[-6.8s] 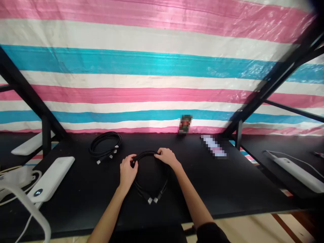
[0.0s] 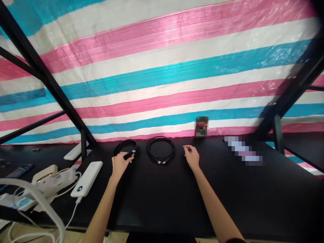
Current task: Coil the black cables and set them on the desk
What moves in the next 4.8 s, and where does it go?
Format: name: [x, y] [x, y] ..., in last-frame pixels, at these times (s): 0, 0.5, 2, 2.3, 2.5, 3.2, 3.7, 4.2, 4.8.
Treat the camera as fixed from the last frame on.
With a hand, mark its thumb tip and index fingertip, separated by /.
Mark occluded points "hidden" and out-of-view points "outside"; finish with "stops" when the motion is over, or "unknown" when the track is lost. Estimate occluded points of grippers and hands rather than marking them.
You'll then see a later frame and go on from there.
black cable with silver plugs: [126, 149] [125, 145] [168, 185] [163, 182] [160, 181] [160, 179] [159, 177] stops
left hand: [132, 157]/[130, 154] [123, 146]/[123, 148] [169, 200]/[172, 200] [157, 193]/[158, 191] [151, 192]/[151, 190] [154, 192]/[152, 183] [149, 184]/[149, 184] [150, 182]/[151, 183] [140, 182]/[141, 185]
right hand: [186, 147]/[184, 147] [185, 147]/[184, 147] [168, 151]/[163, 162] [170, 149]/[165, 158] [169, 149]/[166, 156] [171, 148]/[170, 155] [174, 147]/[173, 154] [174, 147]/[176, 153] [178, 143]/[180, 152]

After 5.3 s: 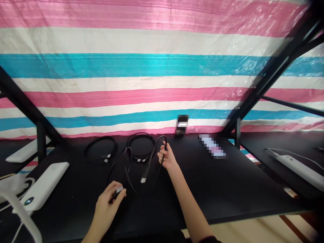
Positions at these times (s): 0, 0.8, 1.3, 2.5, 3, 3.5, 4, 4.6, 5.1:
black cable with silver plugs: [138, 170] [137, 173] [137, 174] [128, 173] [115, 185] [112, 180] outside outside outside
left hand: [126, 188]/[124, 196] [124, 209]/[125, 188] [113, 175]/[107, 169] [88, 173]/[88, 187] unknown
right hand: [164, 139]/[164, 148] [161, 141]/[163, 148] [160, 141]/[162, 149] [163, 140]/[164, 146] [178, 136]/[176, 139] [201, 146]/[200, 152] [222, 203]/[216, 178] outside outside

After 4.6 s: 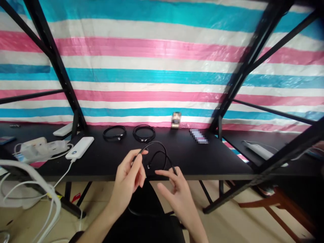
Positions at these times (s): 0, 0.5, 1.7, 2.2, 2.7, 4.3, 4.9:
black cable with silver plugs: [156, 161] [150, 153] [140, 149] [139, 159] [173, 192] [124, 157] [122, 137]
left hand: [142, 155]/[146, 151] [150, 159]/[153, 162] [111, 137]/[114, 139] [102, 145]/[101, 158] [133, 182]/[118, 192] [101, 137]/[105, 138] [102, 118]/[107, 120]
right hand: [156, 183]/[155, 173] [136, 206]/[140, 187] [172, 173]/[172, 177] [202, 170]/[203, 168] unknown

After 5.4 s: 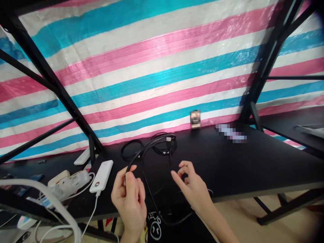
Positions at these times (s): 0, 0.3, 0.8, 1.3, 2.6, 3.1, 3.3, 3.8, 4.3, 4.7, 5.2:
black cable with silver plugs: [154, 172] [157, 173] [152, 180] [156, 181] [168, 170] [175, 178] [181, 191] [188, 188] [179, 185] [190, 193] [184, 178]
left hand: [131, 171]/[137, 169] [125, 169]/[131, 177] [121, 155]/[126, 159] [122, 154]/[127, 160] [108, 151]/[113, 153] [133, 152]/[134, 154] [134, 151]/[134, 158] [142, 151]/[145, 157] [172, 153]/[175, 160] [169, 152]/[175, 159] [156, 144]/[159, 150]
right hand: [169, 174]/[175, 168] [167, 174]/[170, 175] [169, 184]/[175, 192] [186, 172]/[185, 173] [238, 165]/[235, 166] [257, 191]/[255, 188] [276, 190]/[271, 190] [275, 187]/[271, 188] [186, 202]/[183, 205] [167, 197]/[167, 197] [175, 171]/[171, 174]

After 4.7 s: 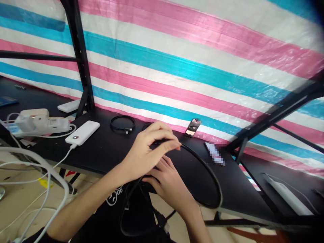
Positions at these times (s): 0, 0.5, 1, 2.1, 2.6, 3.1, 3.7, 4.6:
black cable with silver plugs: [172, 184] [168, 169] [187, 173] [165, 176] [161, 150] [162, 167] [163, 177] [174, 162]
left hand: [175, 139]/[178, 149] [156, 128]/[155, 135] [151, 138]/[147, 145] [161, 139]/[155, 150] [148, 122]/[138, 131] [154, 143]/[151, 146] [164, 148]/[161, 140] [157, 140]/[139, 151]
right hand: [144, 177]/[143, 177] [164, 159]/[157, 161] [178, 134]/[175, 139] [176, 139]/[160, 150] [179, 178]/[176, 154] [184, 169]/[179, 170] [172, 168]/[172, 154] [191, 165]/[188, 174]

